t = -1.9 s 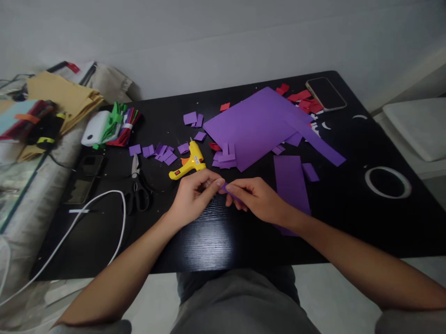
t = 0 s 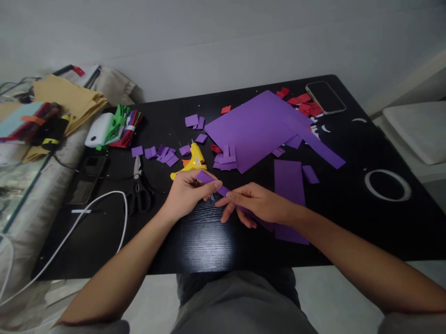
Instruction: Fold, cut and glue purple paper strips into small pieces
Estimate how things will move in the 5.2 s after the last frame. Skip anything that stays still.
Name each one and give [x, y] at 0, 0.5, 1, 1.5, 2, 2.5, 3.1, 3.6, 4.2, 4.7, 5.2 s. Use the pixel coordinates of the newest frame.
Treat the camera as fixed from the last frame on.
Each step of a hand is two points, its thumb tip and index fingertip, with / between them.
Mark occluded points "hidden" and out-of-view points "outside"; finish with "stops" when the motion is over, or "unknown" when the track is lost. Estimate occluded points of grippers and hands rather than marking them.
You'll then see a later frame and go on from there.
creased purple paper strip: [226, 193] [227, 193] [224, 193] [215, 187] [212, 186] [212, 186] [211, 187] [211, 189] [208, 186] [205, 179] [202, 176]
left hand: [224, 184]/[218, 189] [227, 183]/[221, 189] [226, 184]/[222, 189] [229, 190]/[225, 192] [229, 190]/[227, 190] [227, 190]/[225, 192] [228, 191]/[225, 191] [231, 194]/[227, 196] [227, 190]/[222, 193] [209, 169]/[203, 179] [204, 164]/[201, 172]
right hand: [223, 195]/[214, 208] [223, 197]/[214, 208] [222, 199]/[215, 211] [221, 200]/[214, 211] [221, 198]/[212, 207] [222, 199]/[229, 219] [221, 201]/[212, 210] [222, 205]/[214, 216] [220, 206]/[213, 216] [222, 199]/[213, 213] [221, 199]/[210, 211]

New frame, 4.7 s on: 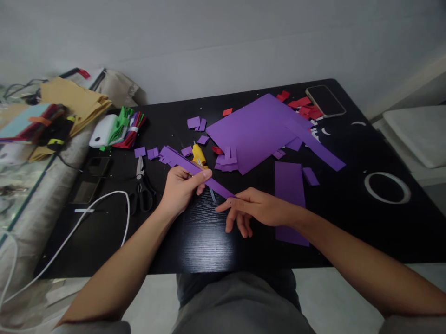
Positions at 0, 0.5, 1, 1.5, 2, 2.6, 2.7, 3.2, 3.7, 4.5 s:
creased purple paper strip: [206, 180] [203, 177] [199, 176] [222, 198] [231, 197] [230, 191] [228, 191] [227, 188] [231, 179] [236, 176]
left hand: [211, 170]/[205, 180] [206, 165]/[203, 172] [181, 149]/[173, 166] [204, 165]/[199, 173] [224, 181]/[216, 168] [224, 181]/[215, 164] [223, 181]/[216, 165] [223, 180]/[223, 184] [228, 198]/[234, 189] [232, 188]/[223, 200]
right hand: [223, 200]/[214, 214] [222, 199]/[211, 212] [223, 200]/[212, 212] [223, 203]/[216, 211] [225, 190]/[222, 191] [228, 182]/[221, 191] [227, 184]/[221, 190] [227, 189]/[224, 189] [236, 187]/[227, 179] [248, 166]/[238, 168]

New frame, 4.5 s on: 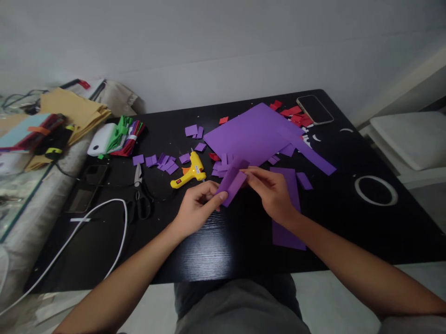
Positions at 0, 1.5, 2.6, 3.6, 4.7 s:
creased purple paper strip: [233, 182] [228, 188] [229, 204] [231, 207] [219, 186]
left hand: [229, 194]/[221, 206] [229, 198]/[224, 194] [223, 193]/[222, 189] [225, 192]/[223, 191] [206, 175]/[204, 176]
right hand: [243, 173]/[234, 174] [236, 181]/[233, 183] [230, 190]/[228, 186] [227, 196]/[229, 184] [229, 191]/[238, 187]

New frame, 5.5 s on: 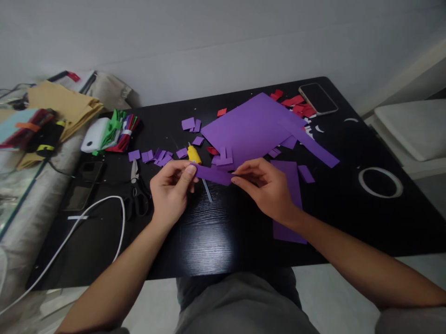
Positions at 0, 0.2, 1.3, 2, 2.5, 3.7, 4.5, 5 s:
creased purple paper strip: [213, 174] [213, 175] [215, 173] [216, 170] [220, 174] [219, 173] [224, 176] [218, 201]
left hand: [197, 167]/[196, 166] [196, 166]/[194, 166] [201, 169]/[197, 174] [201, 168]/[198, 173] [203, 169]/[201, 174] [203, 168]/[200, 172] [209, 178]/[206, 182] [221, 188]/[220, 191]
right hand: [230, 179]/[239, 171] [231, 177]/[245, 166] [235, 175]/[234, 172] [238, 176]/[234, 171] [241, 169]/[244, 190] [234, 169]/[243, 184] [238, 164]/[238, 170] [226, 186]/[226, 190]

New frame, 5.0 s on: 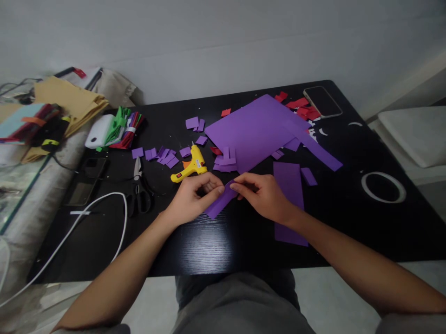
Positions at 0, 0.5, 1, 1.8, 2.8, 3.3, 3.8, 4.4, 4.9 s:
creased purple paper strip: [221, 200] [222, 210] [223, 213] [224, 211] [228, 216] [220, 209] [231, 202] [230, 206] [231, 199]
left hand: [224, 188]/[223, 191] [225, 190]/[224, 192] [226, 191]/[223, 194] [224, 188]/[222, 191] [228, 195]/[225, 199] [220, 189]/[218, 192] [215, 184]/[213, 185] [224, 191]/[227, 184] [223, 184]/[222, 181]
right hand: [229, 186]/[229, 190] [226, 191]/[229, 194] [228, 193]/[230, 196] [227, 192]/[229, 192] [230, 197]/[231, 197] [229, 192]/[233, 190] [230, 184]/[235, 187] [228, 184]/[231, 184] [232, 186]/[230, 181]

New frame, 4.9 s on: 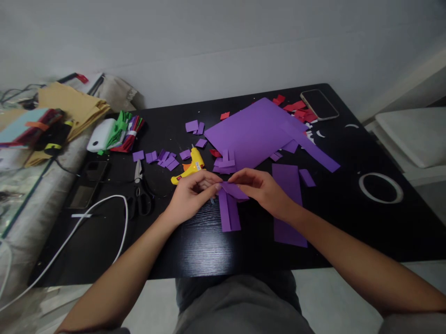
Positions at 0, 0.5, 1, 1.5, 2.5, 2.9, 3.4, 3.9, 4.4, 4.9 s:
creased purple paper strip: [230, 200] [230, 196] [230, 201] [228, 198] [228, 186] [228, 185] [228, 184] [225, 184] [222, 186] [222, 177]
left hand: [222, 186]/[221, 183] [222, 186]/[220, 184] [221, 189]/[221, 185] [225, 189]/[221, 185] [224, 185]/[221, 182] [225, 187]/[222, 182] [226, 191]/[227, 181] [220, 182]/[218, 180] [219, 180]/[218, 178] [209, 170]/[208, 169]
right hand: [231, 188]/[229, 183] [230, 185]/[231, 182] [229, 189]/[229, 182] [229, 189]/[229, 183] [228, 189]/[231, 181] [229, 187]/[238, 180] [229, 191]/[228, 180] [229, 191]/[228, 174] [230, 186]/[229, 179] [234, 179]/[237, 175]

